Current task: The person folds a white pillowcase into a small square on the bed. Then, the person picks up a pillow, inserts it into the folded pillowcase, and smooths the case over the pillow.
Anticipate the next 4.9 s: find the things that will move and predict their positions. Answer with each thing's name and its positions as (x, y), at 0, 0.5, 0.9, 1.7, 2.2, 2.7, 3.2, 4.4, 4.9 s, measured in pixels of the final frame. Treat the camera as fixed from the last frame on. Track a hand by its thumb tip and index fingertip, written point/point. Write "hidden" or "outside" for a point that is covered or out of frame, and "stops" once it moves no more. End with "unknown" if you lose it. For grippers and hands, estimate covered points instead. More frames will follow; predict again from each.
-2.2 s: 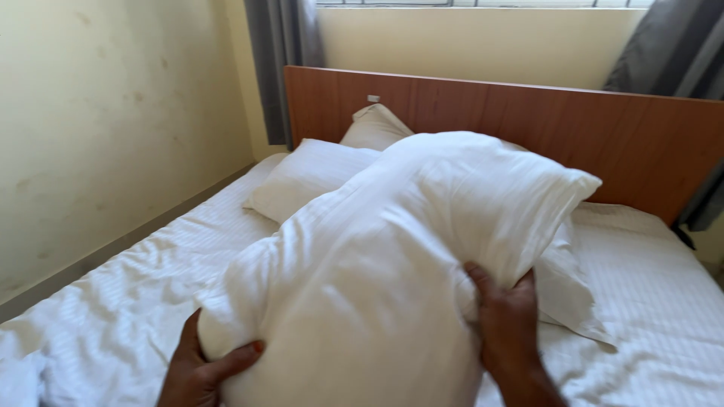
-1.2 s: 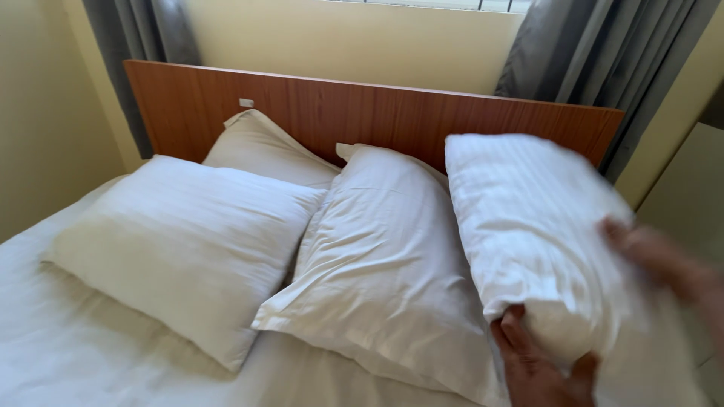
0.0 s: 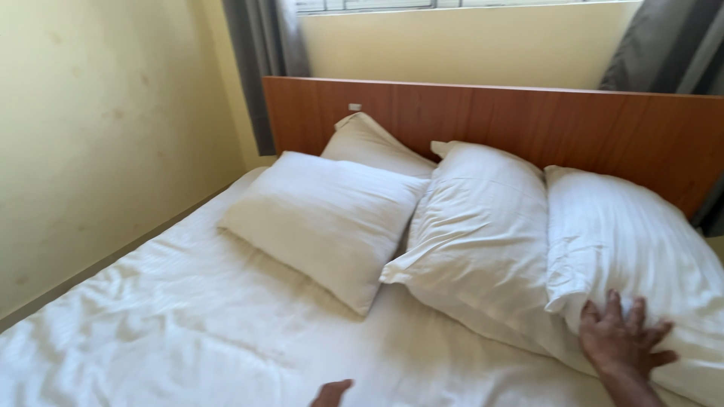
white pillowcase: hidden outside outside outside outside outside outside outside (164, 392)
right hand: (587, 303)/(612, 291) (376, 310)/(393, 293) (264, 379)/(276, 352) outside/(227, 384) outside outside/(188, 395) outside/(196, 357) (297, 354)/(300, 332) (299, 323)/(302, 318)

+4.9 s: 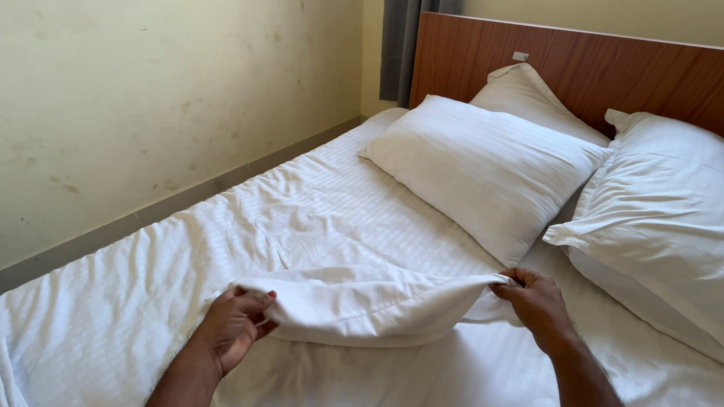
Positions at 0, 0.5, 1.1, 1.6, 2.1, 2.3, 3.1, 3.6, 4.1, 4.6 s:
white pillowcase: (368, 308) (362, 321) (359, 323) (368, 310) (368, 309) (366, 310) (333, 277) (348, 182) (346, 230) (386, 142)
left hand: (262, 288)/(265, 285) (281, 363)/(269, 348) (275, 343)/(266, 333) (275, 316)/(277, 313) (247, 314)/(253, 307) (240, 303)/(251, 291) (173, 169)/(175, 169) outside (116, 20)/(145, 21) outside
right hand: (495, 284)/(494, 280) (497, 308)/(495, 289) (497, 335)/(487, 314) (483, 301)/(489, 295) (483, 286)/(489, 279) (485, 289)/(492, 285) (465, 283)/(462, 281) (545, 156)/(533, 167) (572, 145)/(569, 142) (643, 91)/(634, 94)

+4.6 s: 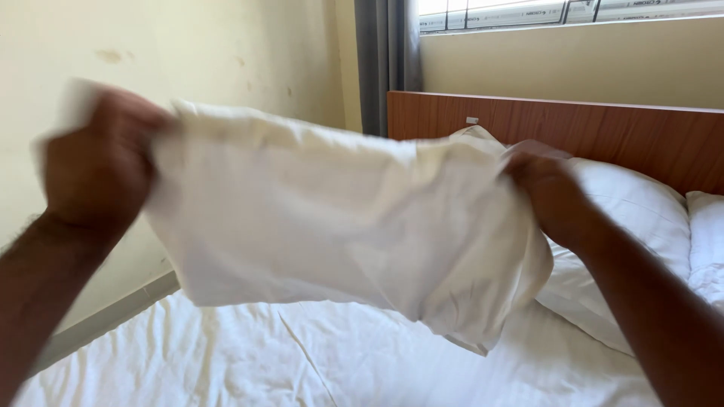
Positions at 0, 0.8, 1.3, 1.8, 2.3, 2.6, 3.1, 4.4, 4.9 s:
white pillowcase: (351, 220) (360, 288) (336, 237) (351, 379) (355, 384) (358, 383) (355, 385) (369, 374) (357, 364)
left hand: (132, 140)/(146, 139) (183, 193)/(194, 193) (168, 264)/(169, 265) unknown
right hand: (509, 177)/(505, 179) (471, 184)/(471, 188) (490, 230)/(491, 234) outside (496, 383)/(487, 383) (478, 365)/(484, 365) (485, 353)/(487, 360) (508, 379)/(526, 377) (514, 398)/(522, 391)

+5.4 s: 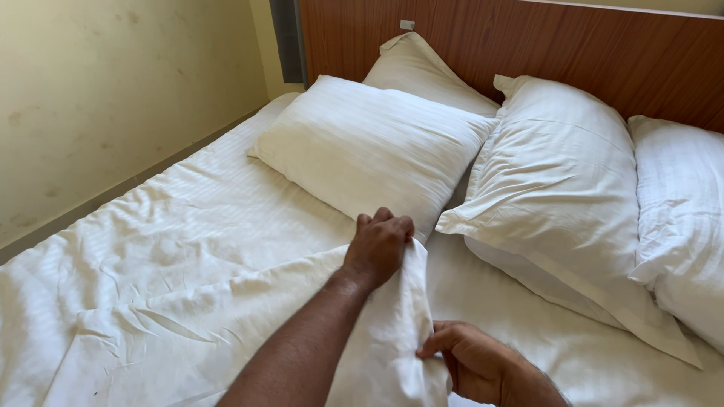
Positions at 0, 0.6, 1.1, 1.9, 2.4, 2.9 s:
white pillowcase: (243, 345) (257, 345) (250, 344) (276, 348) (285, 351) (276, 355)
left hand: (402, 240)/(408, 240) (421, 305)/(403, 276) (383, 286)/(374, 256) (273, 366)/(258, 337) outside/(118, 404) outside
right hand: (421, 350)/(406, 341) (436, 359)/(451, 355) (400, 397)/(391, 334) (401, 380)/(426, 352) (376, 402)/(398, 369) (325, 398)/(351, 352)

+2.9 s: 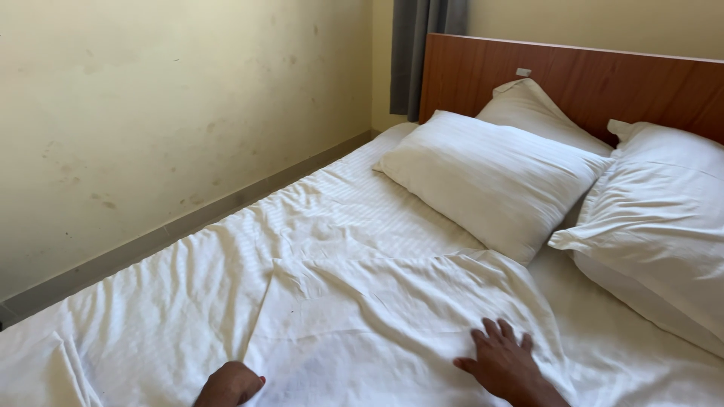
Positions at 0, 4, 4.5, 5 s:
white pillowcase: (390, 333) (479, 328) (481, 324) (476, 329)
right hand: (456, 365)/(475, 336) (533, 275)/(522, 240) (495, 286)/(505, 260) (481, 296)/(487, 275)

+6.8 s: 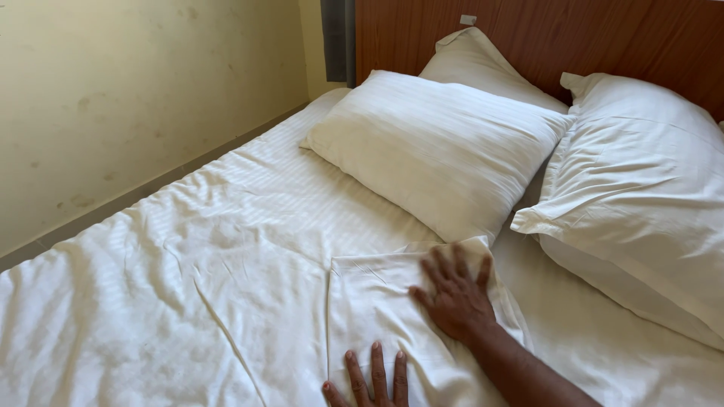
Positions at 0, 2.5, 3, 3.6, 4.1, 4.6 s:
white pillowcase: (419, 328) (423, 343) (423, 343) (423, 343) (397, 321) (400, 319)

